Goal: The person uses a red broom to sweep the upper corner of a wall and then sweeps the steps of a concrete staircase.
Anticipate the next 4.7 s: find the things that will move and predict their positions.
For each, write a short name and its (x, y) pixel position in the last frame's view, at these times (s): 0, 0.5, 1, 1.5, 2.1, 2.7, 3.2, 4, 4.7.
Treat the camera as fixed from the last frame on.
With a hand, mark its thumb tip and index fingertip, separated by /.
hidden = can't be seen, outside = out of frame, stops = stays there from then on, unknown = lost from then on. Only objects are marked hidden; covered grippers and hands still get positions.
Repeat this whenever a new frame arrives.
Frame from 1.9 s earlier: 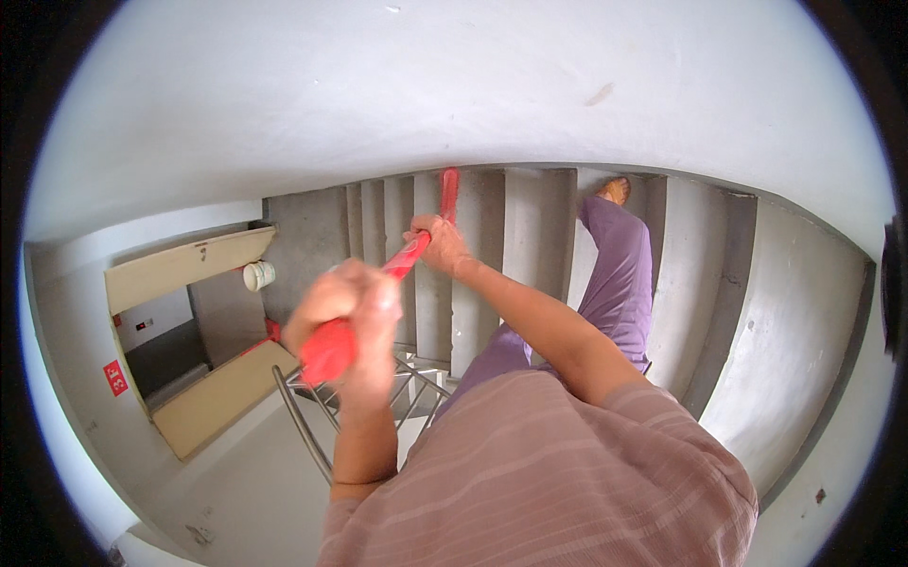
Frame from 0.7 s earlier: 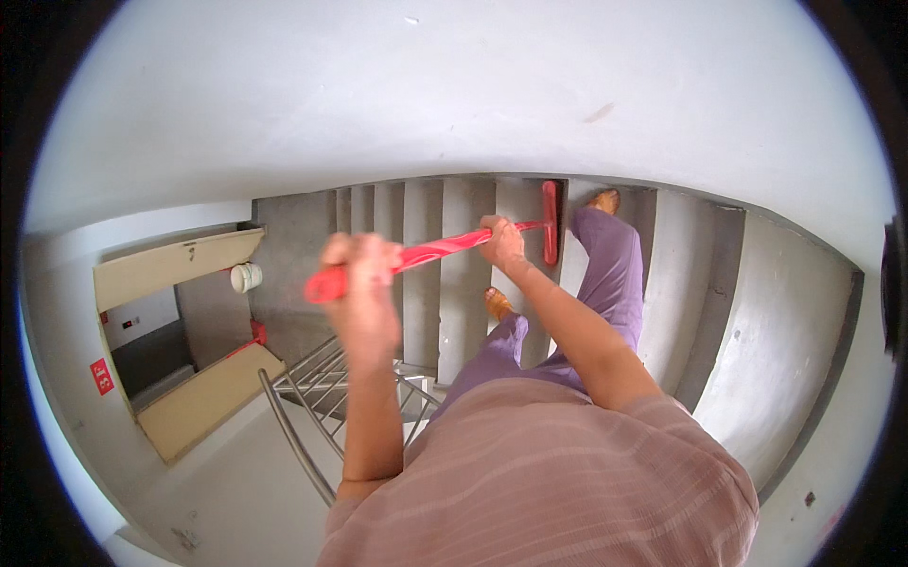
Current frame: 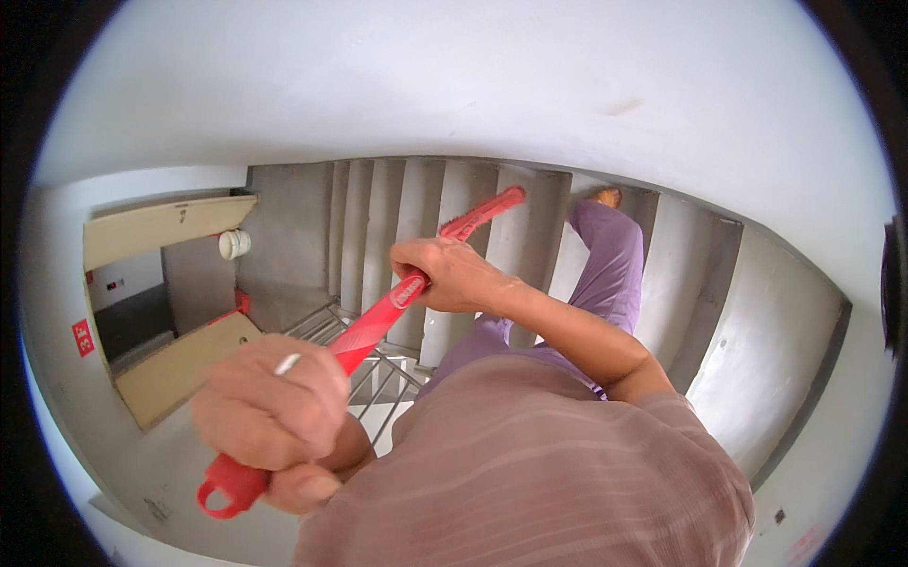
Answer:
red broom: (409, 289) (309, 384) (433, 368) (467, 352) (443, 362) (495, 272) (463, 349) (459, 284) (451, 238)
left hand: (329, 453)/(293, 437) (320, 464)/(307, 482) (452, 347)/(445, 352) (522, 299)/(517, 304) (480, 318)/(474, 319) (546, 216)/(538, 220) (505, 296)/(500, 301) (508, 229)/(505, 232) (508, 181)/(506, 183)
right hand: (426, 293)/(432, 280) (438, 330)/(425, 303) (458, 370)/(444, 352) (494, 385)/(467, 362) (478, 326)/(466, 318) (549, 215)/(524, 213) (501, 304)/(485, 302) (489, 221)/(462, 232) (475, 193)/(447, 204)

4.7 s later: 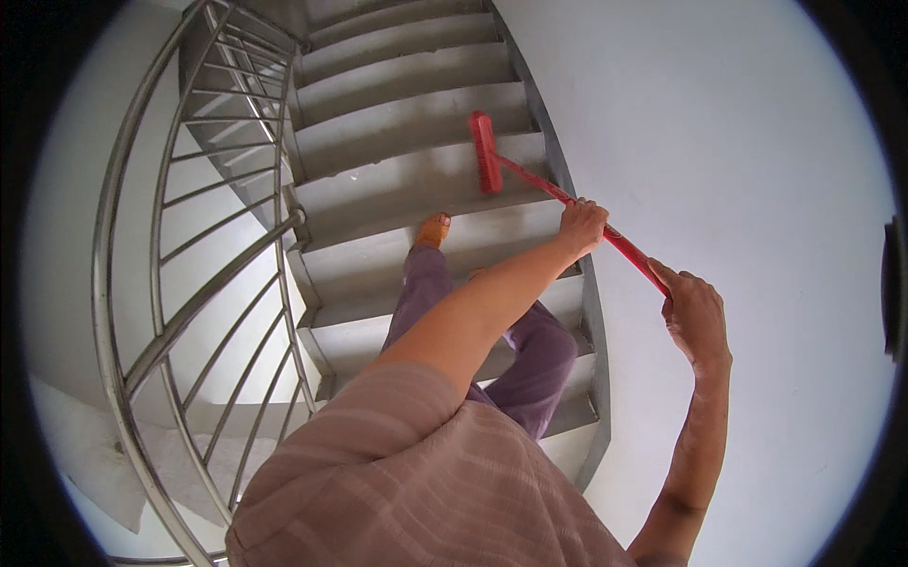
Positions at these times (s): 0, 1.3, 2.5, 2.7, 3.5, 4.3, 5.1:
red broom: (567, 201) (598, 141) (639, 165) (637, 155) (613, 135) (597, 126) (597, 114)
left hand: (618, 233)/(615, 230) (690, 202)/(675, 179) (752, 214)/(741, 202) (742, 184)/(728, 171) (721, 142)/(702, 137) (710, 123)/(688, 126) (706, 118)/(684, 123)
right hand: (694, 299)/(673, 260) (536, 133)/(550, 136) (577, 137)/(572, 147) (587, 143)/(577, 148) (560, 130)/(558, 127) (541, 121)/(538, 119) (542, 105)/(542, 107)

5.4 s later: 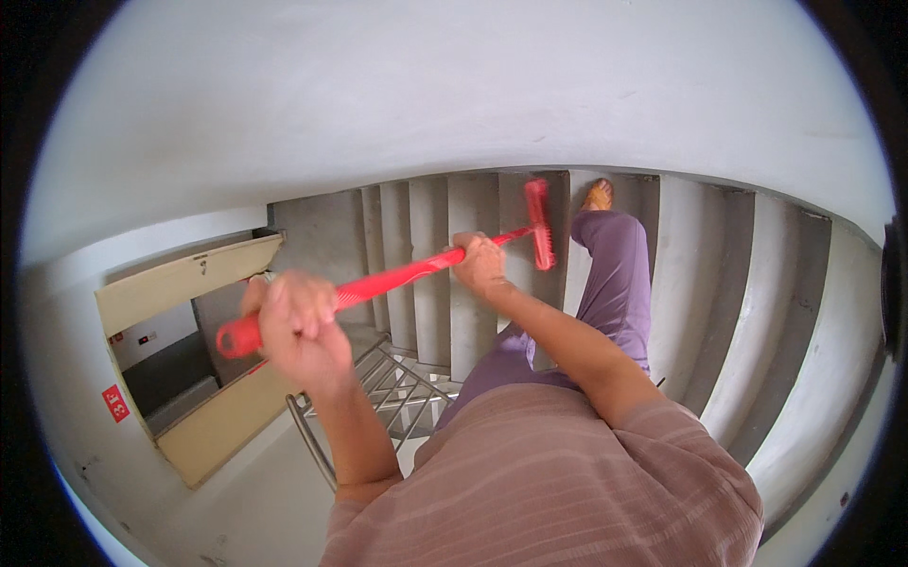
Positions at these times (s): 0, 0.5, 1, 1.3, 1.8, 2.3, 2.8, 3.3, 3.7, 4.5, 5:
red broom: (440, 261) (434, 252) (457, 228) (435, 244) (445, 276) (439, 295) (472, 310) (396, 356) (446, 351) (463, 353) (462, 369)
left hand: (296, 279)/(313, 317) (352, 271)/(362, 309) (369, 222)/(369, 263) (364, 252)/(367, 293) (332, 309)/(328, 342) (457, 365)/(423, 393) (440, 367)/(409, 384) (400, 472)/(370, 490) (488, 336)/(478, 344) (507, 298)/(502, 306) (490, 322)/(488, 324)
right hand: (469, 255)/(475, 250) (462, 250)/(463, 242) (488, 230)/(492, 226) (458, 241)/(463, 236) (477, 272)/(481, 266) (446, 282)/(453, 277) (491, 298)/(498, 294) (435, 328)/(435, 314) (523, 316)/(514, 298) (455, 388)/(455, 378) (436, 310)/(446, 316)

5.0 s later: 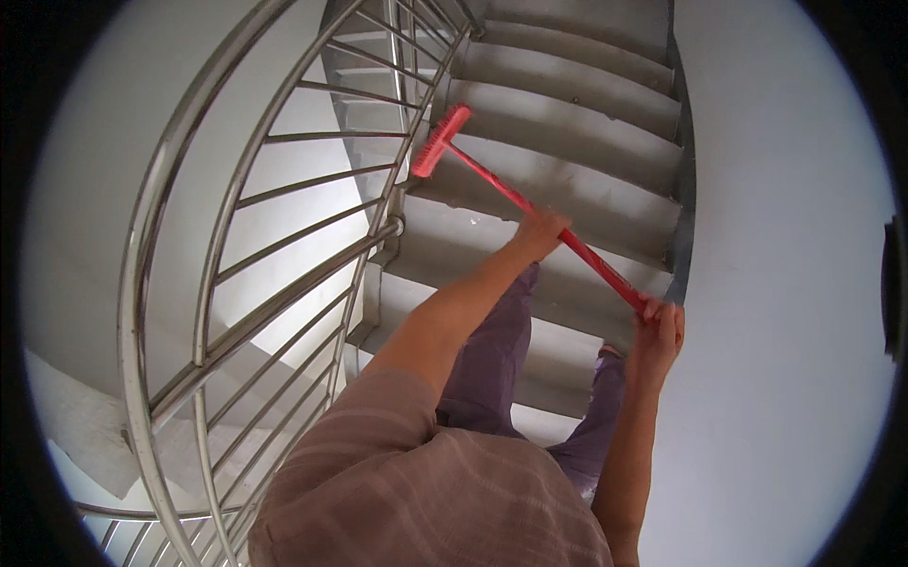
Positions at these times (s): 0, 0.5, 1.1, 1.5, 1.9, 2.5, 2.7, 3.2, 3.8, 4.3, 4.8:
red broom: (539, 220) (581, 216) (548, 224) (662, 258) (641, 257) (676, 266) (693, 274) (684, 304) (788, 304) (761, 211) (745, 233)
left hand: (584, 244)/(580, 240) (627, 251)/(622, 249) (597, 261)/(593, 257) (706, 300)/(703, 298) (684, 314)/(678, 305) (700, 310)/(699, 305) (715, 323)/(714, 320) (700, 392)/(705, 371) (776, 329)/(779, 326) (796, 321)/(793, 303) (821, 348)/(839, 310)
right hand: (688, 308)/(678, 321) (715, 291)/(704, 305) (678, 310)/(669, 317) (784, 357)/(770, 374) (776, 399)/(763, 409) (779, 371)/(764, 387) (785, 404)/(769, 418) (744, 392)/(733, 398) (812, 332)/(807, 340) (697, 226)/(712, 225) (674, 188)/(674, 197)

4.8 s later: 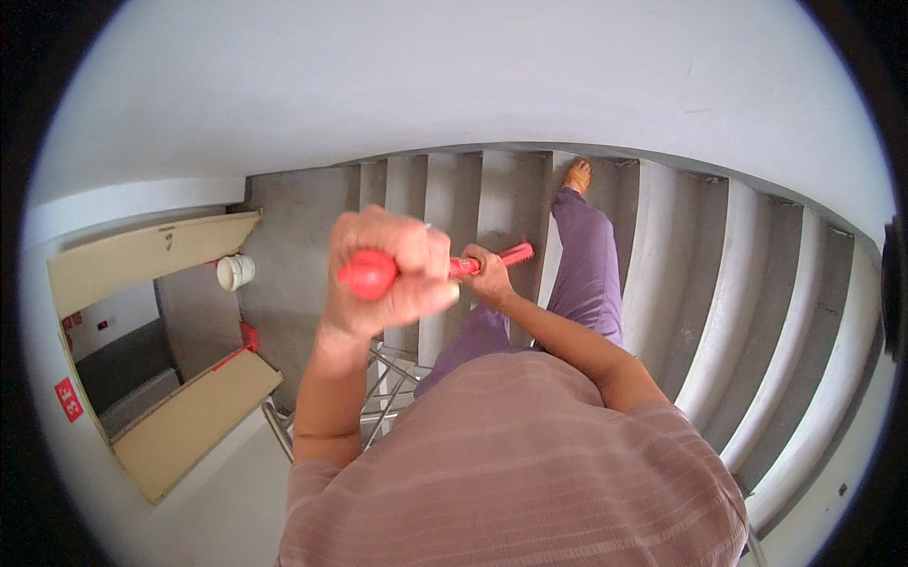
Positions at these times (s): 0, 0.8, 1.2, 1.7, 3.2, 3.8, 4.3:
red broom: (465, 265) (476, 147) (481, 159) (463, 157) (451, 163) (451, 192) (416, 204)
left hand: (476, 297)/(411, 299) (424, 48)/(393, 87) (434, 56)/(409, 91) (341, 53)/(338, 104) (320, 124)/(312, 159) (273, 198)/(279, 237) (270, 239)/(284, 276)
right hand: (473, 274)/(483, 266) (473, 170)/(481, 175) (482, 181)/(490, 187) (472, 186)/(473, 186) (465, 181)/(470, 181) (463, 208)/(468, 203) (435, 217)/(432, 213)

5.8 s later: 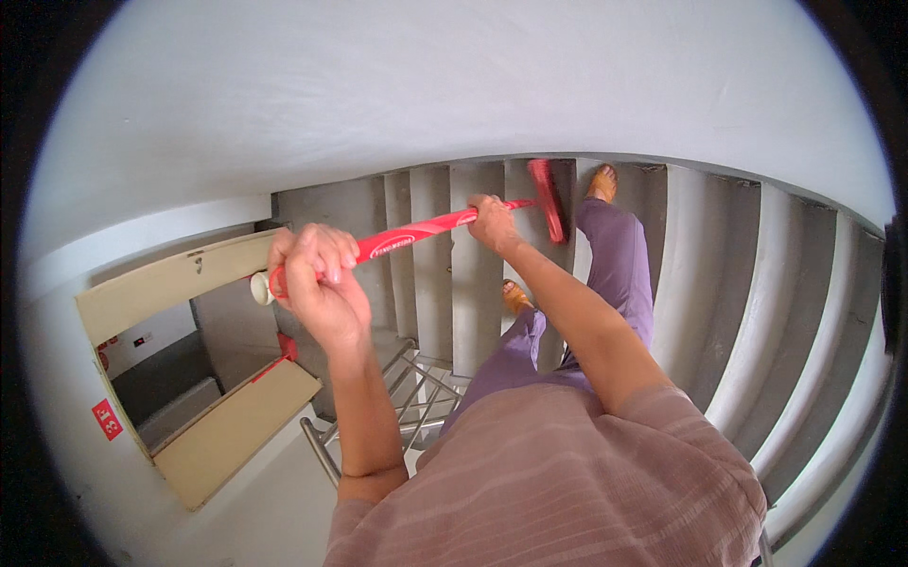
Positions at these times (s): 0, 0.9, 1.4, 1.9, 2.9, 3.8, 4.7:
red broom: (454, 220) (471, 226) (434, 240) (461, 237) (460, 278) (439, 218) (451, 290)
left hand: (329, 240)/(331, 276) (333, 268)/(332, 299) (340, 288)/(342, 333) (303, 277)/(310, 311) (378, 319)/(365, 345) (312, 238)/(315, 271) (395, 347)/(382, 378)
right hand: (485, 219)/(488, 216) (498, 225)/(506, 220) (458, 236)/(455, 231) (486, 237)/(491, 230) (480, 273)/(485, 269) (473, 218)/(475, 208) (481, 278)/(483, 271)

